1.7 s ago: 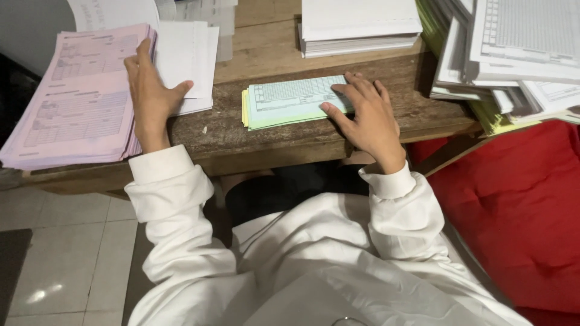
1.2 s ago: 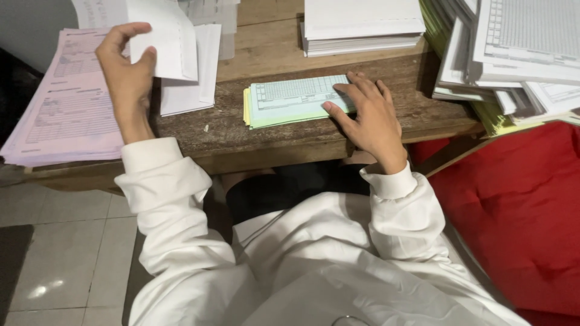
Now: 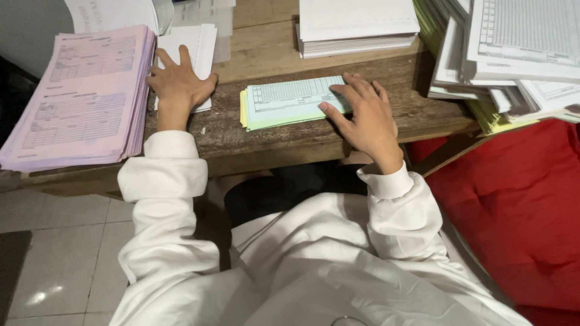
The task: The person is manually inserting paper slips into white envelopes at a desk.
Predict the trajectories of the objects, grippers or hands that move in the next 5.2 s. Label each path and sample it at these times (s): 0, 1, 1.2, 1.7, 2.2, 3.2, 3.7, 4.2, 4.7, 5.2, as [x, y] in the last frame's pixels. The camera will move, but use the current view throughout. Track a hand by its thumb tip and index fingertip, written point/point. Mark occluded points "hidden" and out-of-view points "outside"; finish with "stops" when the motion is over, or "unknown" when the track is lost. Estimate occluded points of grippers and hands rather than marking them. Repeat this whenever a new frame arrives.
white envelope: [359, 16] [359, 16] [359, 16] [359, 16] [355, 16] [339, 79] [303, 174] [301, 177] [310, 184] [334, 160]
left hand: [215, 72]/[180, 47] [212, 73]/[173, 48] [211, 72]/[173, 49] [210, 70]/[177, 52] [210, 69]/[176, 48] [229, 73]/[247, 62] [285, 167]/[268, 143] [286, 190]/[274, 171] [284, 201]/[283, 188] [301, 182]/[287, 173]
right hand: [322, 105]/[332, 87] [323, 106]/[332, 87] [330, 99]/[332, 79] [359, 19]/outside [352, 37]/[357, 23] [396, 80]/[383, 75] [347, 194]/[338, 186] [337, 188]/[330, 172] [330, 193]/[333, 183] [357, 172]/[364, 162]

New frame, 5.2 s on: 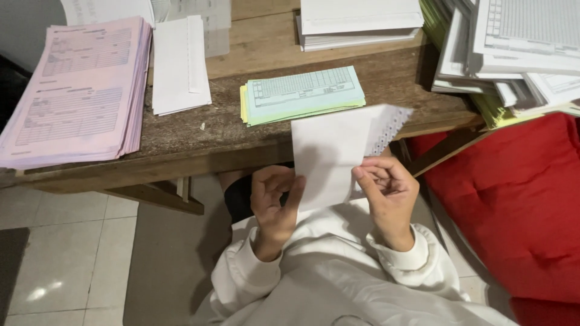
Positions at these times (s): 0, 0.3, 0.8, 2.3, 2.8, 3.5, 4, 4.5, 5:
white envelope: [335, 157] [336, 160] [334, 162] [297, 160] [219, 149] [240, 158] [275, 166] [299, 137] [231, 111]
yellow paper slip: hidden hidden hidden [353, 176] [379, 108] [298, 90] [302, 88] stops
left hand: [301, 179]/[287, 170] [297, 175]/[293, 170] [297, 173]/[297, 172] [265, 164]/[260, 163] [196, 164]/[196, 157] [216, 149]/[223, 151] [282, 170]/[266, 157] [294, 197]/[269, 161] [255, 172]/[212, 144]
right hand: [358, 168]/[365, 158] [347, 181]/[352, 172] [352, 180]/[350, 175] [363, 171]/[369, 157] [408, 115]/[399, 106] [287, 122]/[283, 107] [298, 170]/[302, 174] [324, 128]/[322, 124] [337, 87]/[336, 64]

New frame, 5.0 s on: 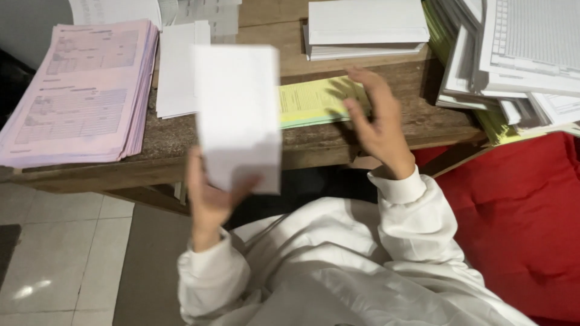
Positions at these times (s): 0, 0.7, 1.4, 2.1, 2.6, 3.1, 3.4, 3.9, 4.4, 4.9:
white envelope: [237, 118] [177, 50] [193, 61] [199, 66] stops
white envelope: [367, 21] [367, 21] [367, 21] [367, 21] [367, 21] [367, 21] [367, 29] [367, 26] [360, 18] [339, 89]
left hand: [259, 179]/[217, 149] [190, 84]/[149, 44] [204, 53]/[180, 42] [210, 54]/[180, 37] [213, 60]/[181, 39] [217, 57]/[185, 42] [222, 49]/[198, 29] [219, 47]/[202, 24] [219, 43]/[208, 25] [216, 43]/[214, 32]
right hand: [346, 98]/[345, 76] [314, 124]/[320, 95] [315, 122]/[322, 95] [316, 123]/[321, 97] [318, 123]/[325, 91] [364, 29]/[368, 20] [366, 41]/[367, 19] [384, 44]/[372, 35] [399, 25]/[387, 28] [371, 89]/[361, 97]

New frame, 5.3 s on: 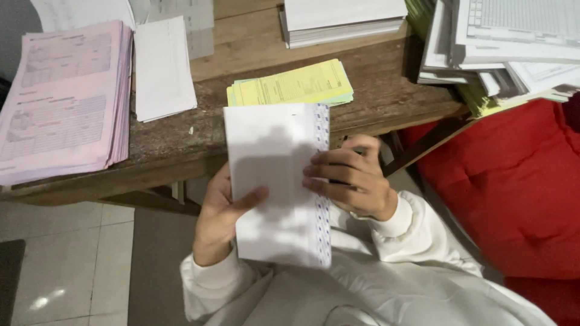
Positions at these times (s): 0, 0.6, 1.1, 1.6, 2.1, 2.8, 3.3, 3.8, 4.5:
white envelope: [276, 185] [280, 158] [297, 160] [297, 168] [304, 164] [309, 162] [287, 159] [238, 156] [295, 171]
green paper slip: hidden hidden hidden hidden hidden hidden [337, 144] [385, 103] [344, 99]
left hand: [275, 185]/[266, 161] [283, 178]/[272, 174] [291, 173]/[278, 146] [264, 176]/[273, 163] [272, 179]/[275, 180] [273, 180]/[278, 177] [255, 182]/[262, 177] [211, 170]/[219, 164] [270, 167]/[274, 157]
right hand: [318, 190]/[304, 191] [308, 179]/[309, 166] [319, 166]/[329, 148] [313, 182]/[318, 172] [315, 181]/[317, 175] [322, 178]/[325, 170] [331, 167]/[336, 164] [388, 119]/[426, 90] [353, 121]/[360, 104]

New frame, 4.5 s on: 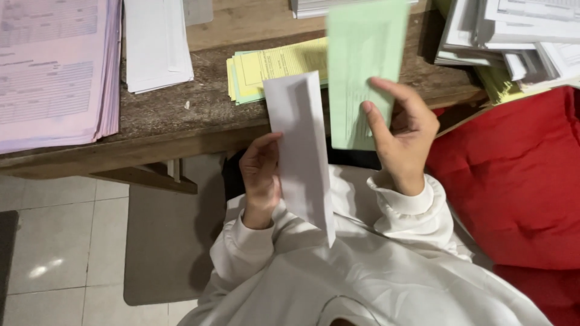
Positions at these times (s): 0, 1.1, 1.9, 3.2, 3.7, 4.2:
white envelope: [300, 152] [237, 164] [274, 141] [311, 137] [295, 154] [294, 136]
green paper slip: [364, 72] [304, 60] [293, 68] stops
left hand: [272, 147]/[277, 137] [226, 161]/[238, 135] [270, 151]/[249, 128] [295, 184]/[283, 154] [297, 155]/[278, 140] [329, 174]/[287, 125]
right hand: [367, 100]/[376, 81] [323, 73]/[293, 52] [298, 155]/[297, 121] [335, 117]/[340, 118] [314, 135]/[315, 130] [326, 122]/[335, 137]

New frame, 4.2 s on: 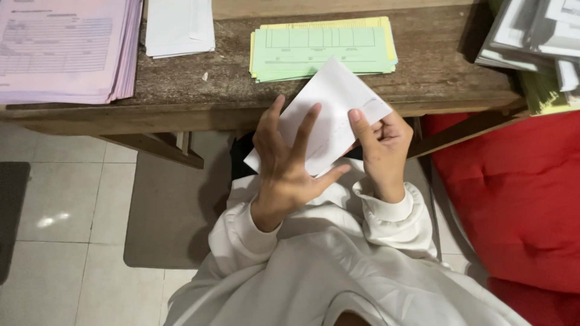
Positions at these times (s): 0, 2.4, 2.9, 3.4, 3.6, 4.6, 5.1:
white envelope: [319, 122] outside stops
white envelope: hidden hidden outside outside [372, 8] [349, 133] [341, 130]
left hand: [350, 166]/[316, 109] outside outside outside [268, 3]/outside [348, 159]/[353, 132] [337, 153]/[340, 135]

